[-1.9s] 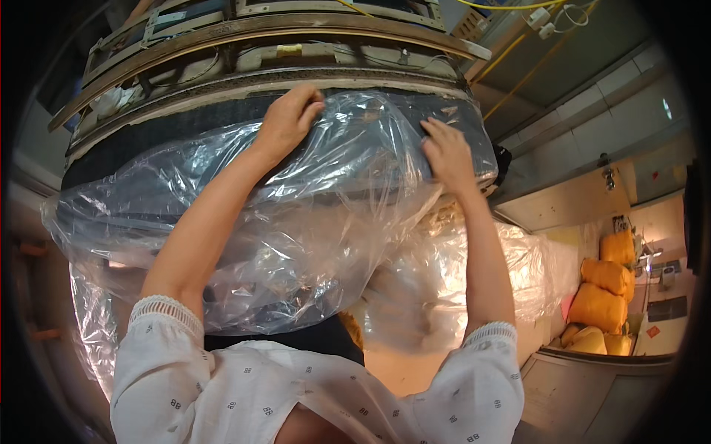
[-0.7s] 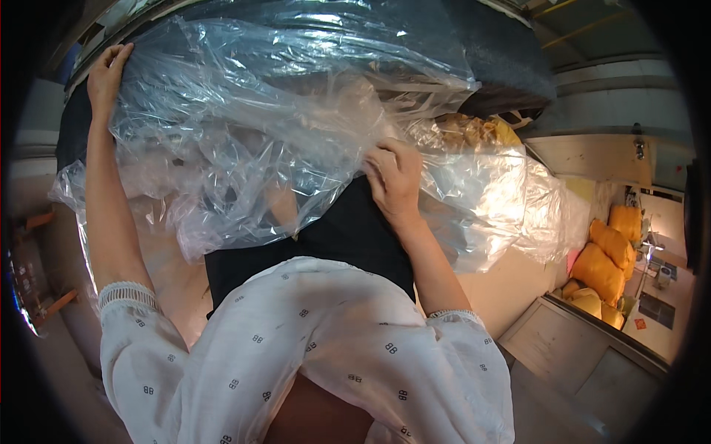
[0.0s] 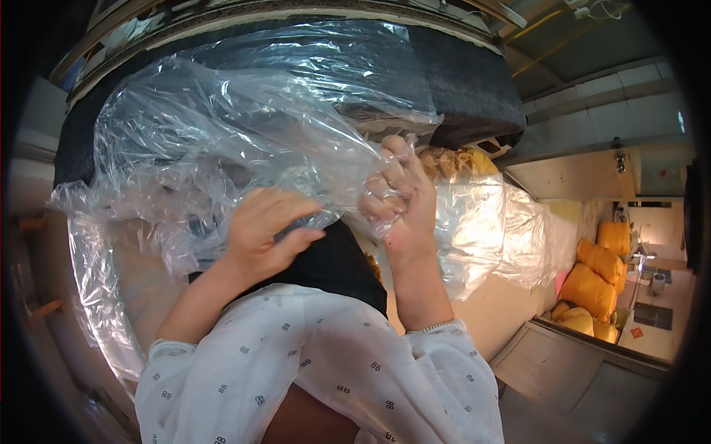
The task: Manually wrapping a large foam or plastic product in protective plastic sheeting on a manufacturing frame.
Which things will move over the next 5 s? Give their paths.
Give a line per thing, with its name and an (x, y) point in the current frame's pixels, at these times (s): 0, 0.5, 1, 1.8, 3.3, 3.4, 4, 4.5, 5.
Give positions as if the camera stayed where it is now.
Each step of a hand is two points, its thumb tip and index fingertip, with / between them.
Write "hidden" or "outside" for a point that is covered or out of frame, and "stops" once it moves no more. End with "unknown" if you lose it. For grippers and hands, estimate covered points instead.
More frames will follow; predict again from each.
large clear plastic bag: (250, 139) (253, 141) (246, 144) (256, 155) (285, 121) (287, 115) (297, 107) (299, 98) (289, 105)
left hand: (316, 231)/(312, 210) (348, 214)/(349, 176) (329, 216)/(330, 182) (303, 241)/(327, 205) (300, 6)/(297, 17) outside/(292, 11) (300, 4)/(284, 19) outside/(293, 11) (248, 64)/(259, 68)
right hand: (418, 143)/(408, 159) (388, 159)/(361, 174) (363, 185)/(367, 170) (345, 236)/(319, 182) (405, 14)/(405, 16) (402, 12)/(402, 14) (411, 12)/(428, 17) (436, 6)/(434, 16) (409, 40)/(382, 40)

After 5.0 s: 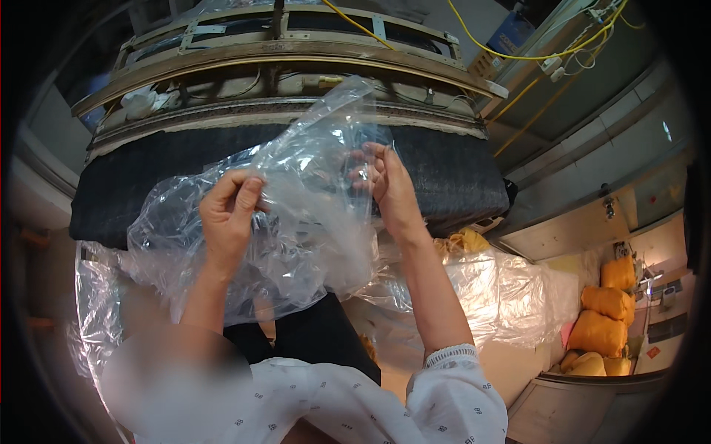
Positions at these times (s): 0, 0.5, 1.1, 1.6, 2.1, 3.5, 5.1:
large clear plastic bag: (289, 216) (287, 241) (288, 234) (240, 270) (242, 276) (258, 202) (254, 292)
left hand: (253, 182)/(263, 184) (171, 237)/(159, 225) (157, 236)/(156, 238) (104, 302)/(106, 305) (127, 331)/(126, 333) (143, 119)/(136, 131) (319, 272)/(318, 254)
right hand: (393, 149)/(371, 147) (473, 171)/(457, 164) (411, 126)/(416, 127) (323, 157)/(335, 157) (327, 145)/(340, 144) (391, 104)/(406, 106) (346, 277)/(329, 258)

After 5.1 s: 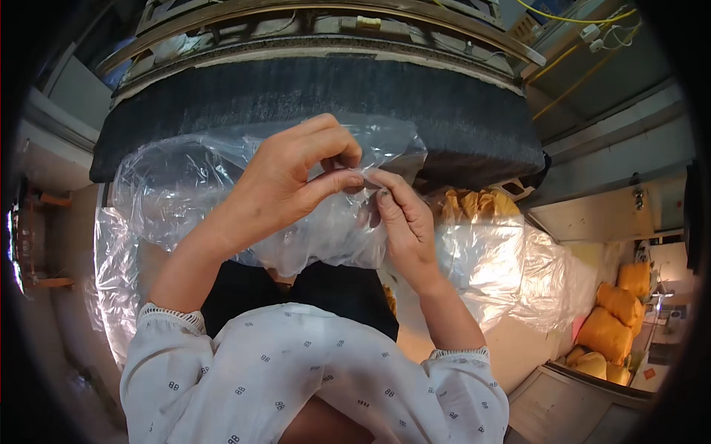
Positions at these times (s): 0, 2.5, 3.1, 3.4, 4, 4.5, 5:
large clear plastic bag: (278, 205) (304, 146) (263, 160) (246, 156) (231, 163) (282, 175) (378, 171)
left hand: (350, 187)/(351, 166) (86, 139)/(81, 138) (103, 115)/(103, 116) (112, 102)/(114, 105) (111, 110)/(110, 112) (115, 106)/(116, 106) (120, 104)/(119, 105)
right hand: (380, 196)/(362, 174) (524, 115)/(518, 116) (280, 290)/(273, 280) (279, 206)/(286, 192) (405, 198)/(421, 177) (515, 234)/(517, 212) (659, 197)/(669, 189)

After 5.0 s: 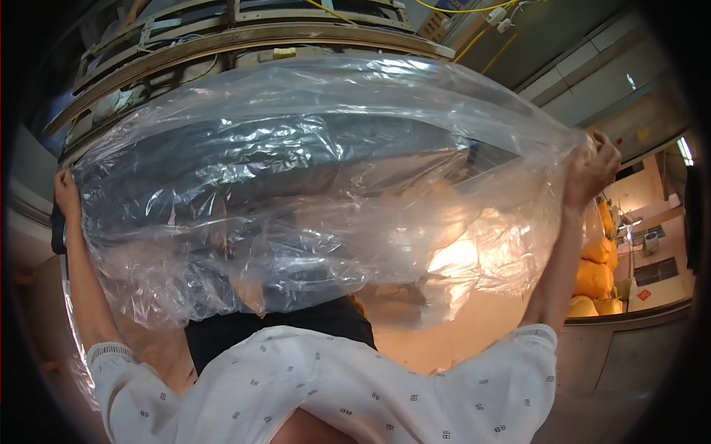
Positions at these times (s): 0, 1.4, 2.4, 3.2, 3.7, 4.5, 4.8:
large clear plastic bag: (317, 194) (285, 202) (289, 194) (222, 192) (215, 185) (216, 188) (251, 186)
left hand: (68, 171)/(67, 172) (45, 210)/(42, 209) (26, 263)/(22, 256) (56, 176)/(56, 175) (76, 144)/(77, 146) (72, 150)/(74, 157) (30, 191)/(30, 187)
right hand: (590, 145)/(599, 135) (403, 199)/(409, 193) (386, 99)/(390, 99) (438, 81)/(438, 82) (433, 77)/(435, 82) (457, 74)/(447, 76) (438, 114)/(440, 113)

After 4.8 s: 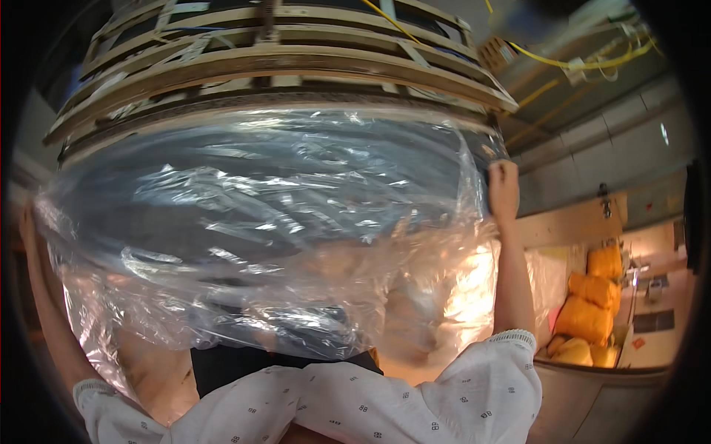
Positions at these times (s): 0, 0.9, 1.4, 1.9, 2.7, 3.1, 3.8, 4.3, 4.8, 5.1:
large clear plastic bag: (278, 228) (321, 259) (248, 277) (251, 271) (281, 248) (287, 266) (266, 220) (258, 218) (265, 215) (271, 229)
left hand: (33, 178)/(35, 173) (194, 207)/(185, 205) (138, 171)/(133, 172) (141, 165)/(138, 164) (129, 176)/(125, 182) (98, 256)/(94, 251) (124, 127)/(126, 128) (132, 121)/(123, 135) (125, 126)/(126, 129) (100, 224)/(103, 224)
right hand: (498, 166)/(499, 163) (429, 201)/(443, 169) (408, 257)/(417, 233) (378, 286)/(372, 277) (444, 181)/(445, 170) (434, 165)/(443, 160) (438, 105)/(440, 106) (440, 104)/(454, 108) (469, 101)/(458, 109) (484, 148)/(485, 148)

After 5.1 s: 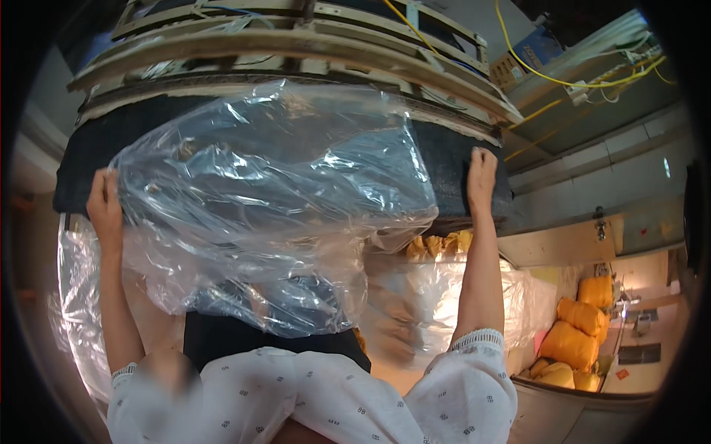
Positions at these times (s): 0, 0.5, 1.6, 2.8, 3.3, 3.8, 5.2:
large clear plastic bag: (272, 205) (281, 235) (189, 303) (172, 342) (148, 336) outside hidden
left hand: (108, 178)/(110, 179) (185, 235)/(180, 227) (106, 384)/(106, 376) (212, 265)/(213, 268) (118, 396)/(121, 388) unknown
right hand: (476, 150)/(477, 151) (475, 147)/(477, 147) (483, 147)/(487, 144) (476, 159)/(485, 151) (472, 159)/(481, 150) (468, 166)/(475, 154) (464, 327)/(461, 329)

